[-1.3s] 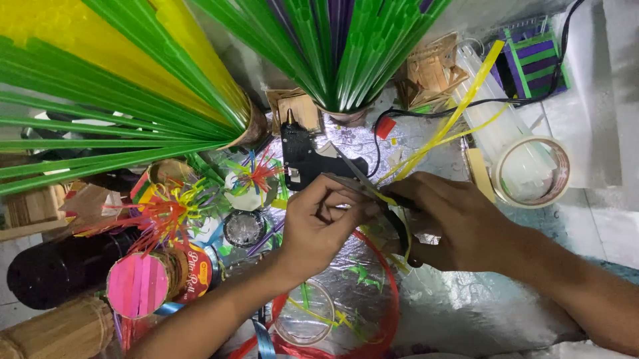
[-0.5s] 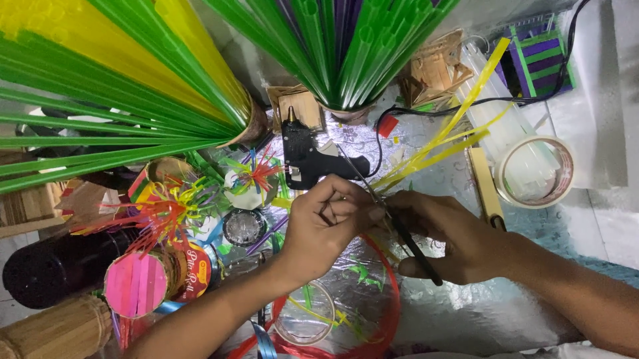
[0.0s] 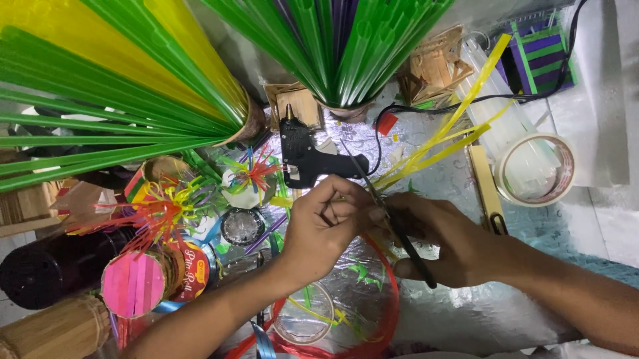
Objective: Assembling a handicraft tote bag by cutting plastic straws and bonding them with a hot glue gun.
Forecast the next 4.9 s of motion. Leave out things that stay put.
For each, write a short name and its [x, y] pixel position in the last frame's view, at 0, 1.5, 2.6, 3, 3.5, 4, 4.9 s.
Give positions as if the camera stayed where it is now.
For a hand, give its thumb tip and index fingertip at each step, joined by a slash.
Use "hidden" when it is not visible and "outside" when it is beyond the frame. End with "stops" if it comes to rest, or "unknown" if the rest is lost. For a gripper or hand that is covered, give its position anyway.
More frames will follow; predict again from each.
black-handled scissors: [387, 213] [387, 216] [385, 216] [390, 220] [389, 219] [394, 224] [415, 200]
short thin yellow straw strip: [381, 211] [377, 204] [367, 191] [376, 185] [381, 188] [365, 184] [366, 194]
left hand: [380, 213]/[374, 200] [378, 216]/[374, 208] [369, 216]/[368, 210] [375, 220]/[364, 220] [376, 222]/[363, 221] [376, 224]/[363, 223] [370, 220]/[367, 191]
right hand: [390, 273]/[377, 217] [395, 277]/[381, 216] [395, 281]/[379, 212] [407, 286]/[378, 215] [403, 282]/[382, 211] [415, 287]/[382, 217] [424, 268]/[415, 194]

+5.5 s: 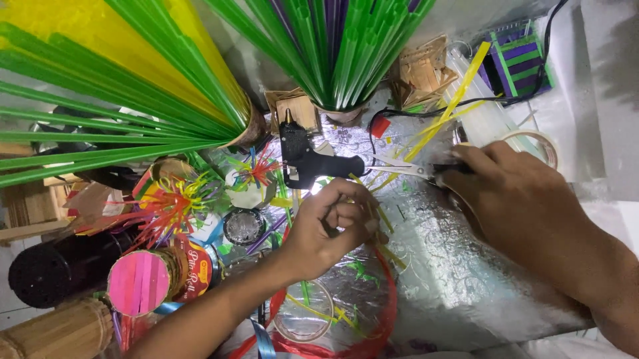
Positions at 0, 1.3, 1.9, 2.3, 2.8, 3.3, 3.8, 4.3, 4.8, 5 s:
black-handled scissors: [429, 172] hidden [426, 146] stops
black hot glue gun: [310, 161] [490, 199] [439, 213] [432, 213] [440, 209] [428, 206] [422, 208] [427, 211] [425, 206] [422, 207]
short thin yellow straw strip: [374, 204] hidden [365, 191] [364, 192] [365, 192] [354, 188] [360, 190] [368, 196] [364, 189] [363, 190]
left hand: [373, 225]/[371, 208] outside [357, 203]/[363, 192] [351, 193]/[359, 185] [357, 201]/[359, 196] [339, 185]/[353, 183] [350, 197]/[357, 194] [363, 209]/[368, 210] [363, 199]/[365, 198] [361, 200]/[366, 198]
right hand: [449, 188]/[449, 180] [422, 170]/[467, 169] [403, 201]/[406, 179] [400, 195]/[415, 196] [413, 184]/[424, 192] [416, 180]/[422, 192] [407, 176]/[411, 184] [408, 185]/[404, 185] stops

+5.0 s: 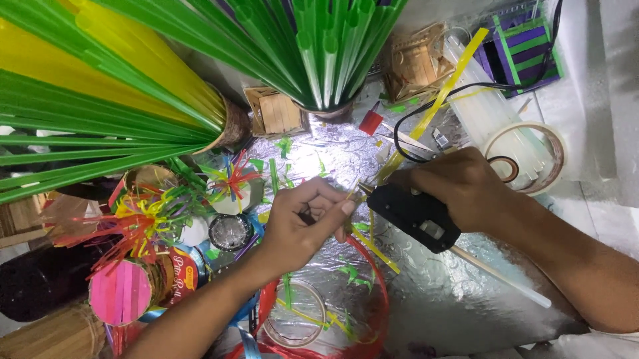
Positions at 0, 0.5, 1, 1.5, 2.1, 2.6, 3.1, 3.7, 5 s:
black hot glue gun: [414, 214] [413, 214] [416, 218] [415, 218] [413, 218] [414, 224] [429, 215] [346, 184] [293, 165]
short thin yellow straw strip: [352, 194] [354, 198] [355, 199] [353, 198] [353, 198] [353, 198] [350, 196] hidden [343, 209]
left hand: [351, 205]/[355, 203] [354, 209]/[358, 206] [353, 210]/[357, 203] [352, 207]/[358, 204] [350, 208]/[360, 205] [351, 207]/[358, 204] [343, 201]/[354, 201] [350, 290]/[355, 284] [332, 221]/[347, 219]
right hand: [397, 185]/[394, 189] [400, 186]/[394, 187] [395, 188]/[394, 192] [400, 190]/[398, 193] [397, 192]/[389, 187] [399, 198]/[391, 195] [401, 193]/[391, 182] [378, 196]/[356, 147] [349, 221]/[331, 196]

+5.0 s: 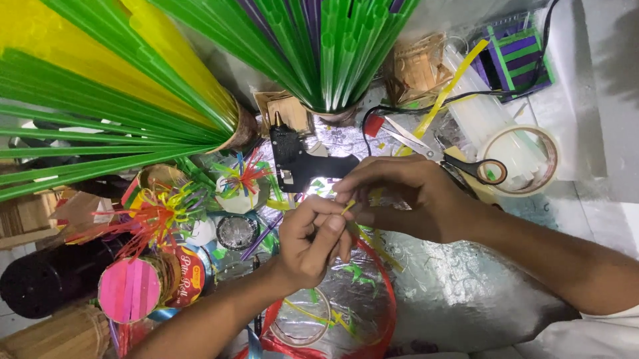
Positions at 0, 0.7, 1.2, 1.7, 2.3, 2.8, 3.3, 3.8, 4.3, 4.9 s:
short thin yellow straw strip: [348, 206] [350, 207] [351, 205] [353, 201] [354, 203] [352, 201] [344, 199] [322, 200] [279, 215] [303, 232]
left hand: [337, 218]/[351, 217] [351, 215]/[348, 212] [352, 208]/[352, 208] [354, 208]/[350, 209] [351, 213]/[357, 208] [355, 212]/[351, 205] [351, 209]/[351, 197] [322, 203]/[331, 196] [278, 220]/[284, 212] [296, 225]/[302, 215]
right hand: [354, 217]/[338, 193] [346, 202]/[339, 205] [354, 198]/[344, 203] [361, 202]/[350, 186] [365, 208]/[352, 200] [373, 194]/[374, 196] [390, 164]/[397, 197] [393, 201]/[391, 206] [381, 231]/[383, 236] [394, 222]/[390, 222]

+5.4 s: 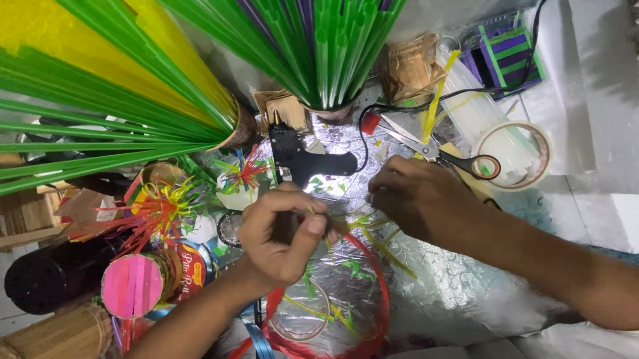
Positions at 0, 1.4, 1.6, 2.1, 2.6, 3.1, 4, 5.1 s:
short thin yellow straw strip: [315, 211] [354, 196] [357, 195] [356, 189] [349, 184] [352, 180] [347, 181] [362, 201]
left hand: [325, 217]/[325, 209] [352, 202]/[358, 190] [352, 204]/[357, 203] [352, 201]/[354, 194] [345, 196]/[353, 180] [331, 194]/[349, 172] [317, 189]/[343, 168] [351, 205]/[356, 196]
right hand: [376, 203]/[376, 206] [377, 192]/[353, 184] [373, 187]/[365, 181] [378, 176]/[371, 174] [383, 178]/[374, 170] [392, 173]/[380, 170] [391, 183]/[388, 174] [395, 193]/[385, 190]

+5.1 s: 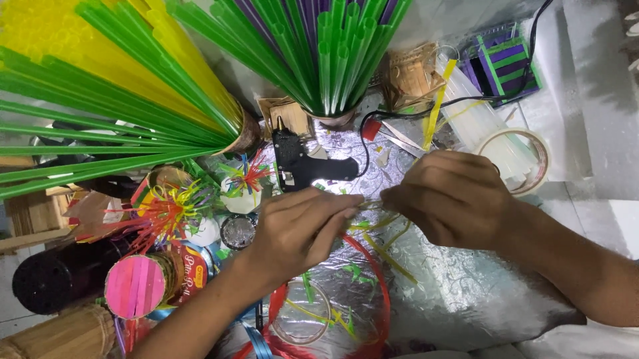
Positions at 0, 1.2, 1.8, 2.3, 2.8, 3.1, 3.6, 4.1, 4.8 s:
left hand: [352, 209]/[357, 200] [359, 207]/[360, 204] [360, 209]/[361, 204] [360, 202]/[365, 194] [360, 201]/[369, 199] [359, 200]/[374, 209] [353, 207]/[368, 218] [355, 206]/[370, 215] [351, 203]/[365, 197]
right hand: [396, 197]/[386, 194] [374, 218]/[381, 217] [376, 205]/[374, 184] [379, 190]/[371, 175] [372, 192]/[361, 175] [378, 185]/[369, 180] stops

